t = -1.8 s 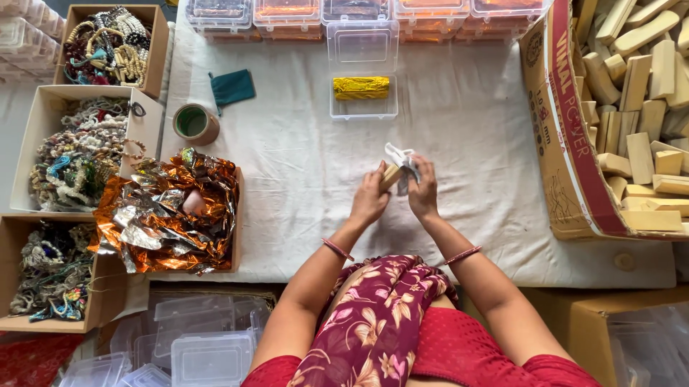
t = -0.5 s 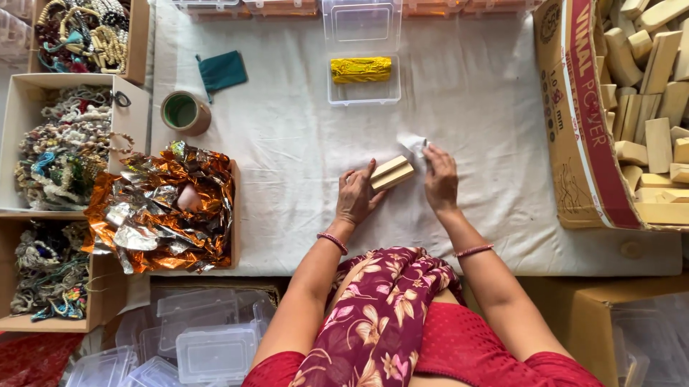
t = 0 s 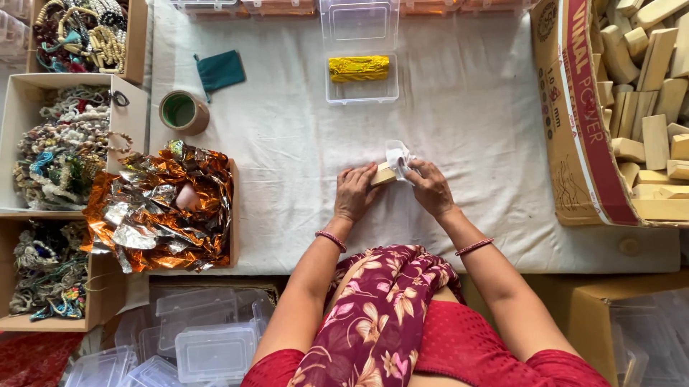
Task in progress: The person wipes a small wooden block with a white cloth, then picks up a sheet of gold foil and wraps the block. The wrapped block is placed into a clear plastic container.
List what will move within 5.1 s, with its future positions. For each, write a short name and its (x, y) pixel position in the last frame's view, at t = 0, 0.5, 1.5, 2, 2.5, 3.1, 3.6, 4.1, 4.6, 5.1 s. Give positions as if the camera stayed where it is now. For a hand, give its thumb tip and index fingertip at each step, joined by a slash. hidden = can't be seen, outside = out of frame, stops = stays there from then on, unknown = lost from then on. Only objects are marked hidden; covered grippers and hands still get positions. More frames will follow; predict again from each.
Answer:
small pale wooden blocks: (385, 173) (381, 178) (374, 174) (377, 172) (372, 174) (370, 175) (378, 173) (375, 185) (387, 163) (373, 179)
white wiping cloth: (399, 160) (385, 155) (379, 149) (384, 173) (396, 154) (388, 157) (390, 160) (382, 164) (370, 175) (384, 161)
left hand: (380, 189)/(374, 164) (374, 192)/(364, 155) (371, 185)/(360, 155) (369, 189)/(364, 155) (374, 187)/(353, 152) (372, 186)/(352, 151) (379, 185)/(378, 156) (368, 175)/(374, 180) stops
right hand: (412, 177)/(407, 173) (400, 181)/(392, 163) (392, 178)/(381, 166) (394, 163)/(390, 159) (377, 178)/(374, 157) (385, 171)/(376, 156) (396, 170)/(386, 154) (380, 179)/(374, 164) (384, 184)/(368, 173) (386, 177)/(374, 160)

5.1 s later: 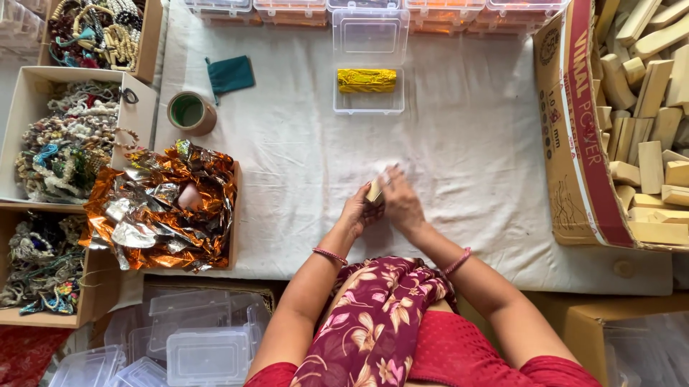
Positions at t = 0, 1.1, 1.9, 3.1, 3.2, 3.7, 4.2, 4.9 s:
small pale wooden blocks: (376, 190) (384, 172) (385, 177) (378, 184) (383, 179) (391, 178) (380, 184) (374, 185)
white wiping cloth: (389, 174) (373, 178) (369, 185) (393, 165) (407, 158) (385, 180) (404, 165) (390, 173)
left hand: (367, 183)/(375, 192) (360, 181)/(373, 188) (360, 181)/(377, 187) (367, 182)/(377, 192) (379, 187)/(367, 179) (373, 199)/(364, 167) (374, 201)/(364, 166) (368, 194)/(360, 164)
right hand: (390, 190)/(379, 172) (381, 197)/(374, 178) (380, 202)/(367, 185) (398, 179)/(389, 163) (409, 168)/(404, 151) (389, 196)/(375, 181) (398, 181)/(391, 167) (391, 183)/(382, 174)

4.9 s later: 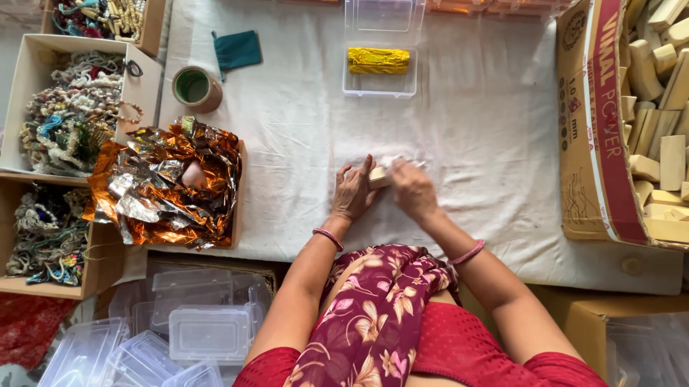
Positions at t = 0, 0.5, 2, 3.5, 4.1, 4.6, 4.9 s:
small pale wooden blocks: (380, 176) (387, 172) (391, 155) (374, 157) (370, 174) (356, 150) (371, 143)
white wiping cloth: (396, 164) (418, 155) (405, 154) (390, 143) (390, 159) (368, 167) (366, 166)
left hand: (373, 184)/(367, 153) (381, 186)/(368, 152) (390, 171)/(391, 149) (378, 165)/(367, 142) (366, 188)/(358, 147) (348, 148)/(357, 132) (355, 148)/(372, 138)
right hand: (397, 174)/(388, 165) (404, 170)/(406, 160) (410, 146)/(406, 138) (394, 157)/(388, 143) (390, 176)/(380, 162) (370, 187)/(363, 173) (365, 187)/(354, 177)

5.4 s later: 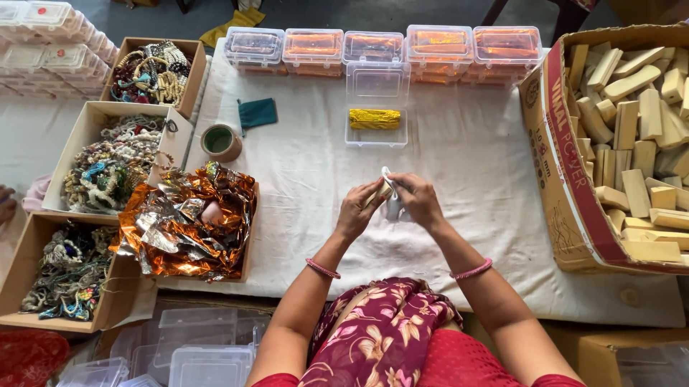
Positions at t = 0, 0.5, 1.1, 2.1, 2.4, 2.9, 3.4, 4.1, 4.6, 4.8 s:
small pale wooden blocks: (383, 190) (382, 192) (368, 174) (380, 200) (366, 189) (379, 173) (390, 194) (395, 217) (387, 206) (381, 206)
white wiping cloth: (392, 198) (392, 198) (375, 181) (400, 194) (389, 193) (380, 196) (396, 200) (400, 191) (394, 195) (389, 194)
left hand: (383, 198)/(382, 179) (384, 197)/(382, 178) (356, 180)/(376, 175) (381, 187)/(377, 176) (363, 179)/(358, 175) (370, 180)/(380, 166) (391, 197)/(396, 179) (394, 197)/(398, 182) (387, 189)/(397, 178) (387, 187)/(396, 175)
right hand: (395, 184)/(390, 176) (396, 187)/(389, 177) (361, 221)/(356, 204) (393, 176)/(387, 175) (378, 202)/(386, 185) (373, 203)/(384, 172) (402, 183)/(401, 171) (410, 176)/(409, 165) (398, 180)/(399, 165) (383, 202)/(387, 181)

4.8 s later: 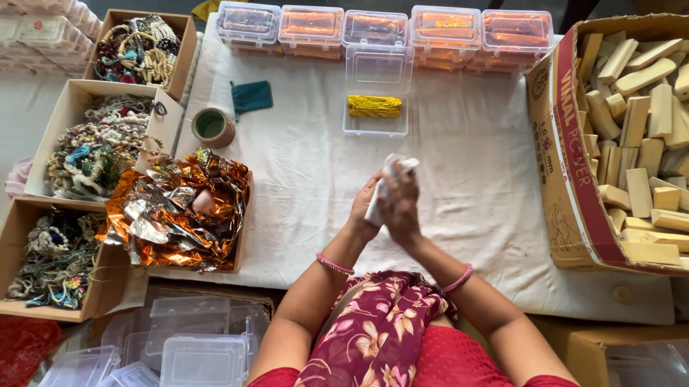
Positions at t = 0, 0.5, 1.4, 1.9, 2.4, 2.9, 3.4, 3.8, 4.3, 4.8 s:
small pale wooden blocks: (377, 198) (376, 186) (363, 201) (361, 198) (377, 191) (366, 198) (367, 198) (363, 199) (357, 196) (364, 201)
white wiping cloth: (385, 186) (387, 178) (378, 189) (379, 188) (378, 195) (393, 184) (402, 182) (398, 185) (379, 191) (392, 190)
left hand: (383, 179)/(393, 166) (377, 200)/(371, 170) (361, 208)/(346, 176) (363, 211)/(348, 178) (358, 207)/(345, 178) (365, 213)/(344, 176) stops
right hand: (380, 194)/(384, 173) (385, 196)/(384, 179) (373, 193)/(374, 181) (370, 197)/(368, 187) (369, 213)/(358, 204) (382, 195)/(377, 185) (386, 188)/(382, 180) (379, 196)/(376, 187) (366, 213)/(356, 199) (376, 199)/(370, 193)

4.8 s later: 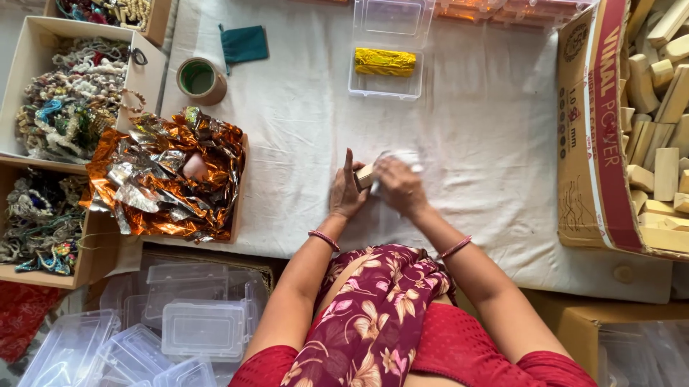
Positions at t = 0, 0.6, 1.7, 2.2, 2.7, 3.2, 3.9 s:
small pale wooden blocks: (367, 175) (373, 171) (370, 177) (368, 177) (370, 177) (382, 165) (360, 179)
white wiping cloth: (398, 164) (400, 160) (387, 162) (394, 164) (398, 161) (374, 168) (382, 164)
left hand: (369, 184)/(345, 150) (370, 184)/(371, 159) (362, 166)/(373, 177) (361, 164)/(369, 174) (363, 164)/(371, 174) (361, 163)/(372, 172) (357, 160)/(371, 172)
right hand: (381, 175)/(375, 167) (378, 181)/(378, 164) (392, 174)/(380, 164) (390, 177)/(378, 164) (389, 173)/(385, 158) (373, 185)/(367, 169) (373, 180)/(368, 164)

